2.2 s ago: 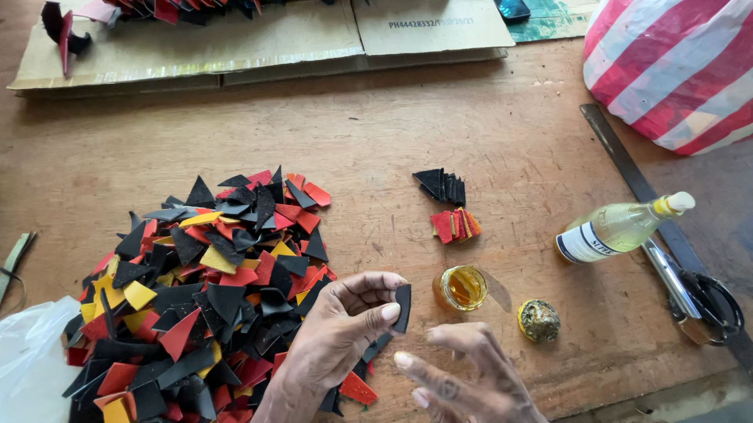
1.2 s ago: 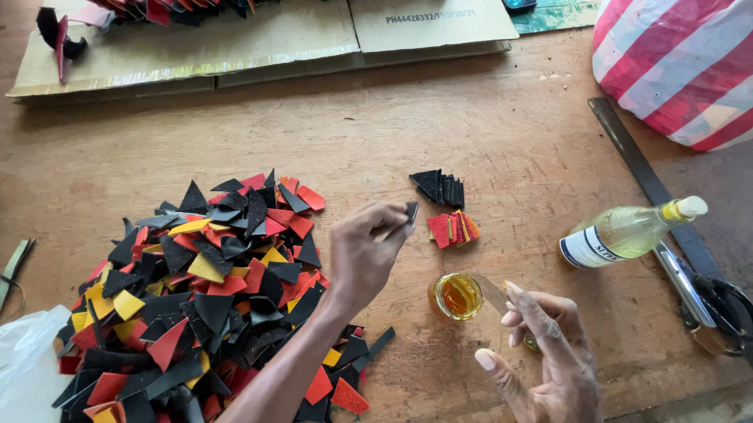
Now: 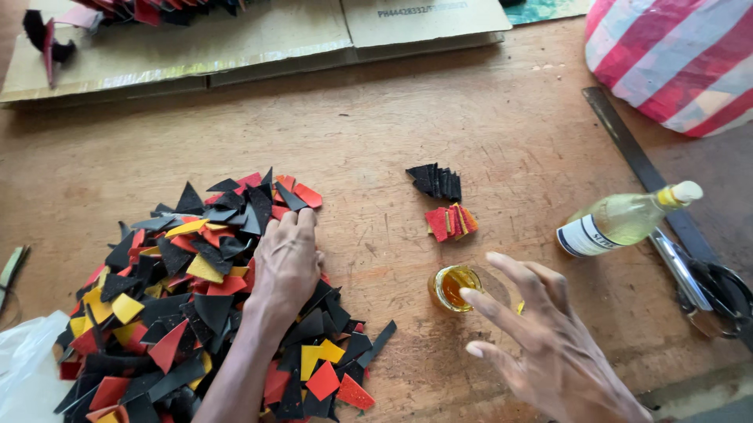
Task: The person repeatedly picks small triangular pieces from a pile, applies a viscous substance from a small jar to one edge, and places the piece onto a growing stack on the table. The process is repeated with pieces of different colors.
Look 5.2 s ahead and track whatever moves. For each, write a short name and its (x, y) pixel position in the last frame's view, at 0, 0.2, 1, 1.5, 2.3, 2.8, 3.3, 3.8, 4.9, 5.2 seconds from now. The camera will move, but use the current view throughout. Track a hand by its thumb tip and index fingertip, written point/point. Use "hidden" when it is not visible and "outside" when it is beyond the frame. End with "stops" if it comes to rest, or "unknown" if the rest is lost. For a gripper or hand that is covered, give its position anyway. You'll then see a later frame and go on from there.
black triangular piece: hidden (318, 245) (384, 326) (390, 342) (380, 307) (386, 320) (392, 324) (383, 304) (420, 181) (418, 183)
left hand: (314, 252)/(306, 228) (320, 248)/(319, 231) (379, 324)/(381, 300) (389, 332)/(394, 308) (384, 304)/(391, 283) (390, 305)/(393, 295) (394, 306)/(396, 294) (383, 291)/(380, 279) (407, 200)/(412, 192) (387, 197)/(397, 184)
right hand: (473, 350)/(469, 294) (455, 328)/(451, 284) (462, 394)/(483, 319) (413, 416)/(411, 305) (423, 400)/(442, 320) (413, 388)/(433, 296) (412, 371)/(420, 313) (411, 375)/(402, 340) (444, 396)/(428, 369) (438, 403)/(441, 356)

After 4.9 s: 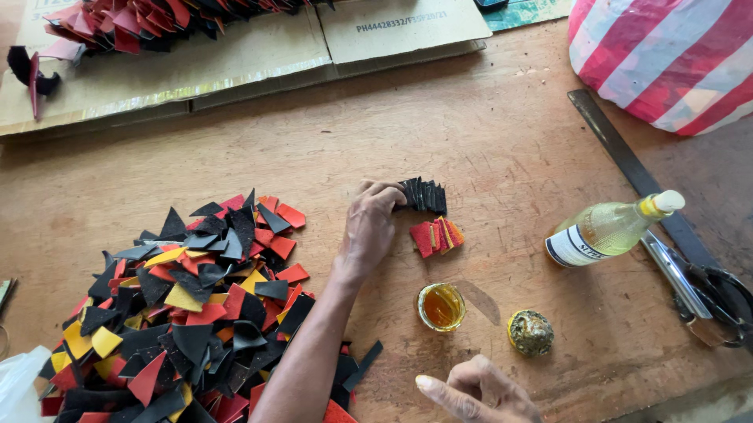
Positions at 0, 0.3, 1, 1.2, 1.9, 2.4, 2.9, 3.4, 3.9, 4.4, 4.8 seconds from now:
narrow black strip piece: hidden hidden hidden hidden (378, 307) (396, 338) (397, 333) (383, 329) (376, 331) (390, 335) (389, 339)
orange-red tapered piece: (291, 215) (291, 215) (329, 248) (322, 251) stops
left hand: (398, 211)/(403, 203) (378, 209)/(388, 196) (319, 290)/(320, 279) (335, 305)/(334, 291) (371, 319)/(368, 298) (378, 338)/(390, 318) (377, 335)/(388, 313) (371, 333)/(371, 294) (375, 329)/(371, 311) (381, 332)/(391, 311) (381, 336)/(390, 315)
right hand: (441, 413)/(423, 386) (435, 421)/(433, 373) (480, 367)/(481, 304) (467, 352)/(460, 297) (506, 357)/(524, 294) (420, 411)/(422, 310) (408, 401)/(400, 334) (439, 393)/(430, 346) (451, 344)/(442, 300) (445, 422)/(453, 336) (421, 406)/(409, 350)

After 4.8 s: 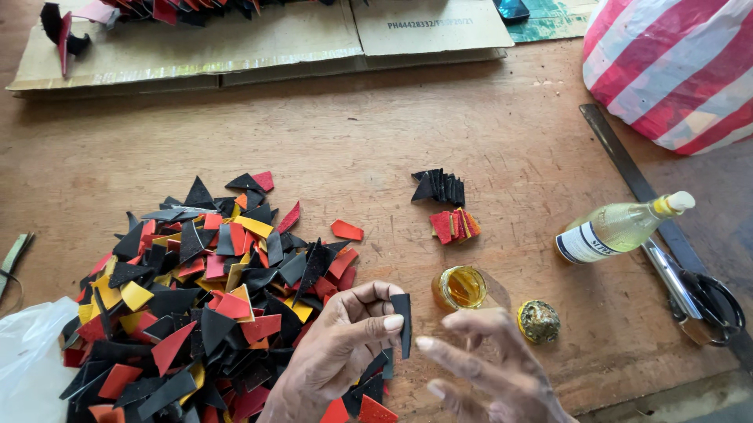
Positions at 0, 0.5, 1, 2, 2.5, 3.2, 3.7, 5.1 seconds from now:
narrow black strip piece: (402, 322) (399, 302) (409, 275) hidden hidden (405, 189) hidden hidden
left hand: (395, 318)/(403, 301) (391, 306)/(396, 285) (406, 281)/(410, 273) (479, 238)/(479, 238) (496, 242)/(498, 238) (404, 189)/(390, 166) (407, 199)/(404, 192) (400, 208)/(388, 190)
right hand: (430, 387)/(426, 330) (425, 382)/(409, 344) (465, 332)/(480, 281) (514, 311)/(563, 258) (513, 315)/(560, 267) (512, 327)/(563, 281) (506, 328)/(550, 283) (485, 301)/(525, 243)

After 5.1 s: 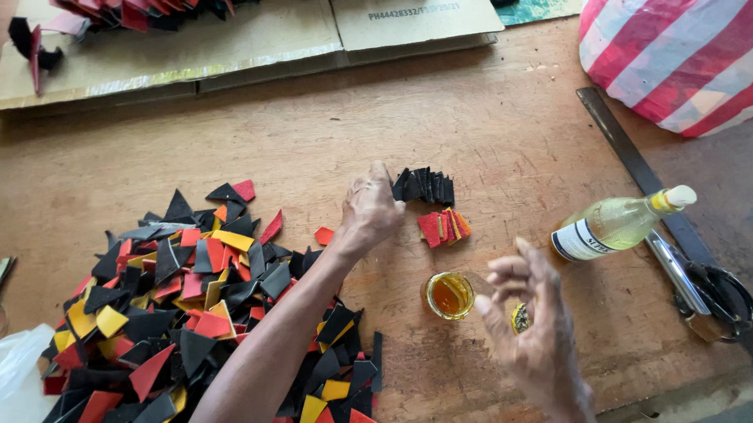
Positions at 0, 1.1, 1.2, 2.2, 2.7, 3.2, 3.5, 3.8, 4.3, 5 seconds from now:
black rectangular piece: hidden hidden hidden hidden (396, 324) (402, 328) (399, 322) (397, 313) (400, 315) (392, 354)
left hand: (395, 205)/(382, 187) (398, 333)/(414, 269) (424, 365)/(420, 313) (345, 321)/(350, 299) (382, 327)/(385, 306) (388, 330)/(395, 304) (386, 334)/(393, 299) (385, 322)/(392, 290) (386, 326)/(392, 293) (378, 365)/(395, 307)
right hand: (481, 301)/(521, 240) (446, 198)/(451, 142) (462, 230)/(482, 161) (460, 334)/(453, 292) (496, 357)/(526, 296) (415, 400)/(420, 303) (418, 387)/(417, 325) (410, 393)/(399, 345) (428, 369)/(409, 336) (457, 331)/(451, 272)

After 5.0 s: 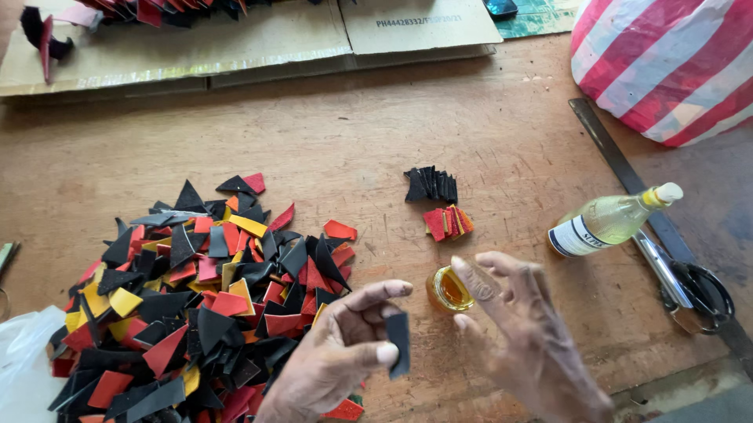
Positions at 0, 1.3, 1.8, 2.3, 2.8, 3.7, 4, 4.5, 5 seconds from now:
black rectangular piece: (398, 344) (396, 340) (389, 322) (421, 325) (408, 186) (406, 185) (410, 180) stops
black pointed trapezoid piece: hidden hidden hidden hidden hidden hidden hidden (327, 257) (371, 283)
left hand: (386, 355)/(400, 300) (392, 335)/(384, 303) (386, 319)/(378, 295) (409, 345)/(407, 333) (403, 200)/(404, 188) (391, 190)/(401, 177) (319, 226)/(313, 209) (324, 262)/(310, 248) (362, 287)/(357, 264)
right hand: (457, 326)/(452, 269) (421, 397)/(413, 311) (414, 393)/(400, 349) (456, 327)/(466, 273) (487, 325)/(519, 275) (485, 335)/(515, 276) (479, 341)/(481, 278) (454, 325)/(447, 286) (512, 342)/(528, 288)

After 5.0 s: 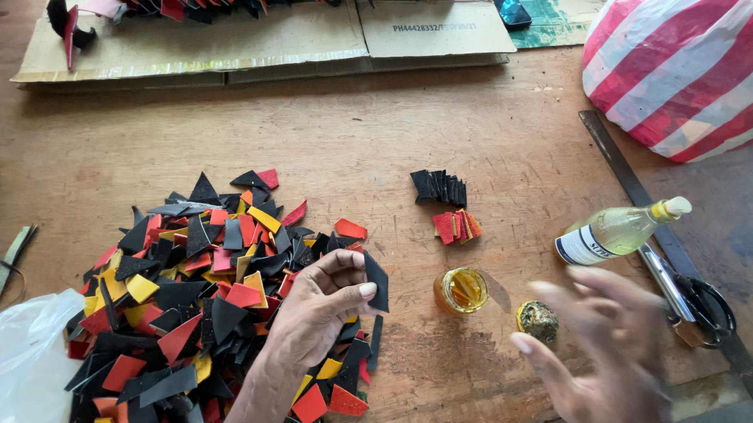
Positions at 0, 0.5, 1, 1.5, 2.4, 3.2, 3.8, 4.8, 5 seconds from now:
black pointed trapezoid piece: (376, 283) (399, 309) (390, 296) (399, 305) (405, 311) (413, 214) (408, 189) (417, 187) (417, 187)
left hand: (368, 287)/(363, 264) (389, 314)/(398, 274) (385, 300)/(384, 264) (395, 301)/(389, 280) (396, 300)/(401, 279) (398, 223)/(403, 208) (394, 208)/(388, 162) (336, 263)/(326, 242) (344, 263)/(337, 247)
right hand: (515, 347)/(533, 294) (418, 405)/(421, 307) (417, 407)/(406, 356) (429, 376)/(442, 301) (419, 373)/(411, 328) (488, 324)/(513, 280) (509, 338)/(548, 292) (467, 347)/(465, 294) (454, 336)/(450, 288)

